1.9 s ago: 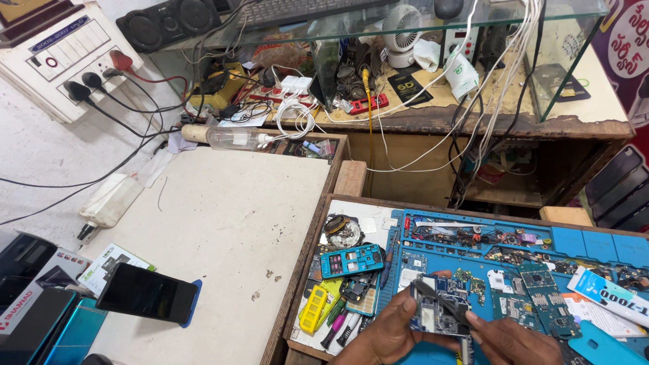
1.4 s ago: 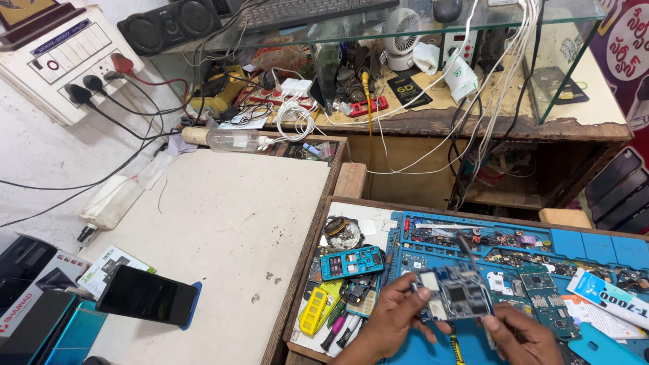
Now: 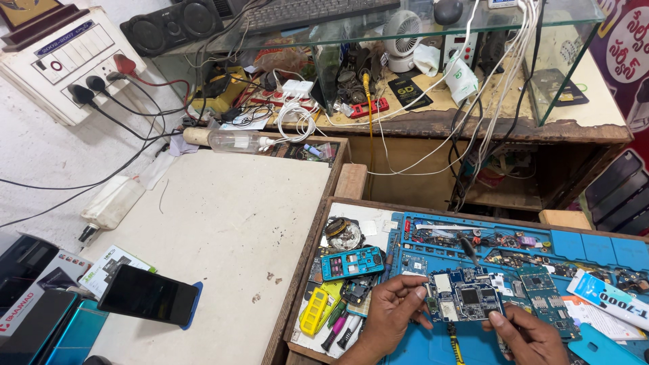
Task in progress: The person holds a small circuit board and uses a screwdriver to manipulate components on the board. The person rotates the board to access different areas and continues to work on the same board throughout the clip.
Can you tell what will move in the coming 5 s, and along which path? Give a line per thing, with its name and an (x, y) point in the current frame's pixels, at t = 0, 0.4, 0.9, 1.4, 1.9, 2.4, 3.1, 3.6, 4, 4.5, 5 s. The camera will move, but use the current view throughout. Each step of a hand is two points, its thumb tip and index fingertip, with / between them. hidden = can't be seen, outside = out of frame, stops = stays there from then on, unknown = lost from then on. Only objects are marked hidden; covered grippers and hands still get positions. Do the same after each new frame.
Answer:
blue circuit board: (463, 296) (462, 297) (456, 301) (457, 300) (456, 299) (451, 302) (450, 309) (459, 303) (466, 300) stops
black and white toothbrush: (478, 266) (471, 269) (464, 275) (462, 273) (459, 271) (451, 278) (448, 282) (456, 274) (479, 270) (474, 270) (468, 272)
right hand: (497, 312)/(492, 322) (488, 320)/(487, 328) (478, 329)/(481, 333) (477, 326)/(478, 328) (478, 329)/(473, 322) (461, 338)/(470, 338) (451, 345)/(462, 334) (468, 335)/(471, 321) (489, 320)/(481, 310) (490, 316)/(484, 318) (490, 323)/(481, 312)

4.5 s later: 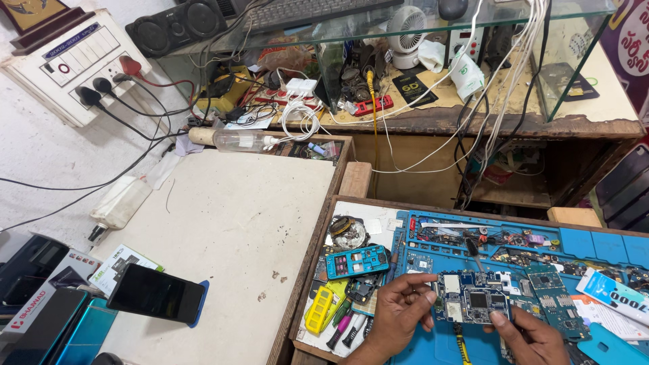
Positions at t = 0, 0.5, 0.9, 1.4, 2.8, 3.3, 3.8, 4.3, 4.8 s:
blue circuit board: (473, 298) (470, 300) (469, 302) (444, 285) (450, 303) (451, 300) (459, 293) (460, 296) (467, 298)
black and white toothbrush: (481, 268) (474, 269) (474, 274) (483, 315) (501, 285) (505, 285) (510, 280) (509, 281) (519, 280)
left hand: (432, 297)/(436, 278) (430, 291)/(435, 279) (430, 291)/(436, 297) (410, 274)/(418, 281) (418, 280)/(422, 288) (417, 278)/(424, 286) (416, 283)/(433, 276) (418, 290)/(441, 285) (431, 296)/(448, 289)
right hand: (497, 314)/(491, 316) (496, 321)/(488, 310) (492, 322)/(485, 311) (474, 334)/(482, 336) (480, 361)/(485, 282) outside/(487, 283) (474, 364)/(493, 282) (514, 349)/(496, 286) (506, 348)/(506, 286)

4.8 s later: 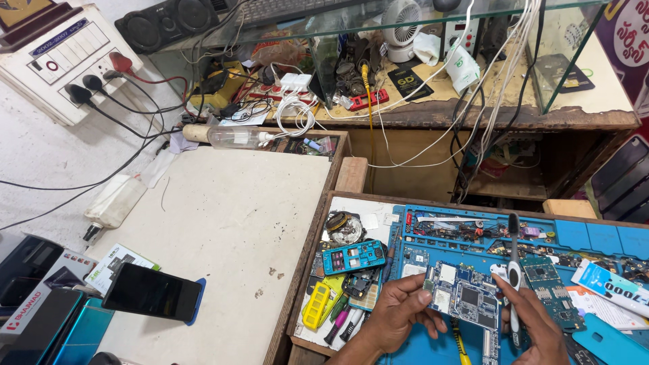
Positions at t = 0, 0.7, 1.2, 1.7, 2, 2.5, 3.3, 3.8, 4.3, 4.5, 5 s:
blue circuit board: (463, 293) (457, 290) (456, 291) (448, 297) (447, 298) (438, 282) (465, 294) (471, 298) stops
black and white toothbrush: (514, 275) (511, 277) (509, 277) (506, 282) (503, 283) (501, 282) (487, 276) (481, 272) stops
left hand: (427, 292)/(444, 285) (417, 280)/(441, 281) (415, 283)/(440, 278) (412, 273)/(428, 280) (414, 276)/(423, 283) (403, 268)/(414, 272) (425, 290)/(434, 292) stops
right hand: (502, 342)/(502, 281) (480, 354)/(495, 277) (478, 352)/(495, 278) (461, 359)/(489, 283) (459, 363)/(485, 283) (459, 350)/(479, 292) (484, 322)/(482, 311) (485, 313)/(482, 305) (485, 317)/(481, 309) stops

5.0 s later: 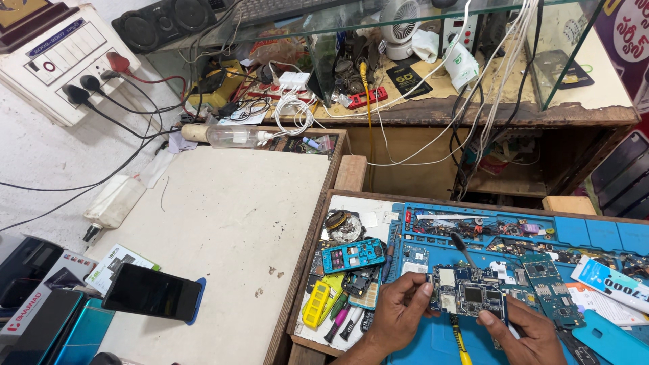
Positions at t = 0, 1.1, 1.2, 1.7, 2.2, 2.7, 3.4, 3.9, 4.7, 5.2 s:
blue circuit board: (469, 293) (467, 294) (467, 294) (468, 295) (468, 294) (450, 281) (451, 281) (451, 280) (442, 269) (436, 266)
black and white toothbrush: (475, 267) (472, 267) (472, 267) (473, 267) (473, 267) (487, 288) (491, 282) (491, 283) (484, 289) (502, 281)
left hand: (427, 286)/(434, 285) (427, 285)/(435, 285) (427, 285)/(435, 286) (428, 285)/(435, 286) (428, 285)/(434, 286) (414, 274)/(423, 278) (416, 275)/(435, 286) stops
right hand: (484, 316)/(478, 303) (490, 311)/(480, 300) (489, 311)/(478, 301) (487, 312)/(477, 301) (488, 312)/(479, 304) (482, 316)/(483, 319) (489, 309)/(489, 313) (488, 310)/(488, 314) (480, 313)/(478, 319) (508, 309)/(508, 274)

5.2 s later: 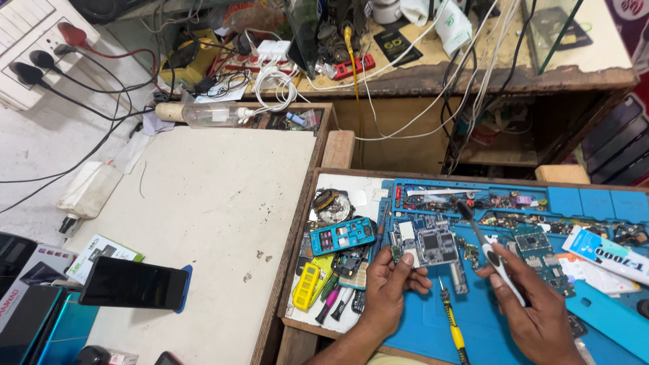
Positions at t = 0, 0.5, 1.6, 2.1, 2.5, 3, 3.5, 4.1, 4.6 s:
blue circuit board: (425, 242) (426, 246) (426, 245) (422, 247) (418, 246) (417, 243) (459, 278) stops
black and white toothbrush: (491, 254) (460, 274) (470, 267) (453, 274) (459, 270) (486, 264) (504, 248) stops
left hand: (408, 255)/(416, 254) (403, 248)/(413, 251) (436, 276)/(400, 225) (431, 274)/(394, 230) (430, 273)/(393, 230) (426, 271)/(391, 226) (450, 310)/(438, 244) (453, 310)/(443, 245) (422, 260)/(445, 270)
right hand: (496, 282)/(497, 246) (477, 289)/(474, 270) (485, 287)/(479, 263) (469, 298)/(465, 274) (469, 290)/(471, 268) (502, 286)/(500, 267) (492, 279)/(494, 250) (490, 274)/(491, 263) (496, 278)/(495, 267)

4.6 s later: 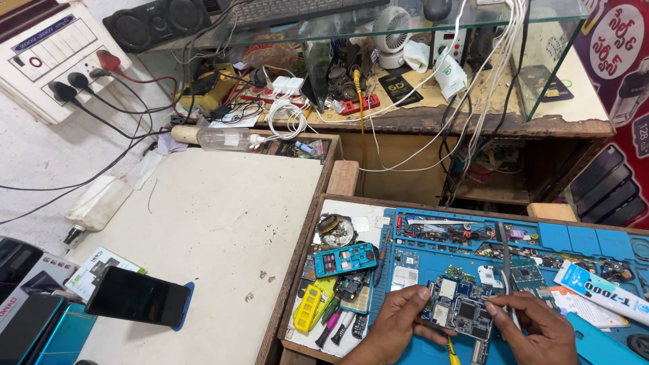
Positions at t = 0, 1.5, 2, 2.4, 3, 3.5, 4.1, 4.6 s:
blue circuit board: (459, 308) (457, 295) (454, 287) (457, 284) (459, 288) (454, 300) (462, 314) (465, 312)
black and white toothbrush: (507, 279) (490, 275) (474, 267) (469, 262) (480, 266) (492, 276) stops
left hand: (423, 287)/(446, 300) (419, 284)/(438, 293) (418, 283)/(433, 280) (417, 283)/(424, 272) (416, 282)/(428, 282) (418, 286)/(431, 286) (433, 300)/(443, 294) (432, 297)/(443, 294)
right hand: (495, 310)/(494, 300) (493, 306)/(489, 305) (482, 310)/(480, 317) (483, 313)/(483, 323) (488, 314)/(484, 325) (488, 315)/(484, 307) (492, 315)/(484, 307) (493, 313)/(489, 305)

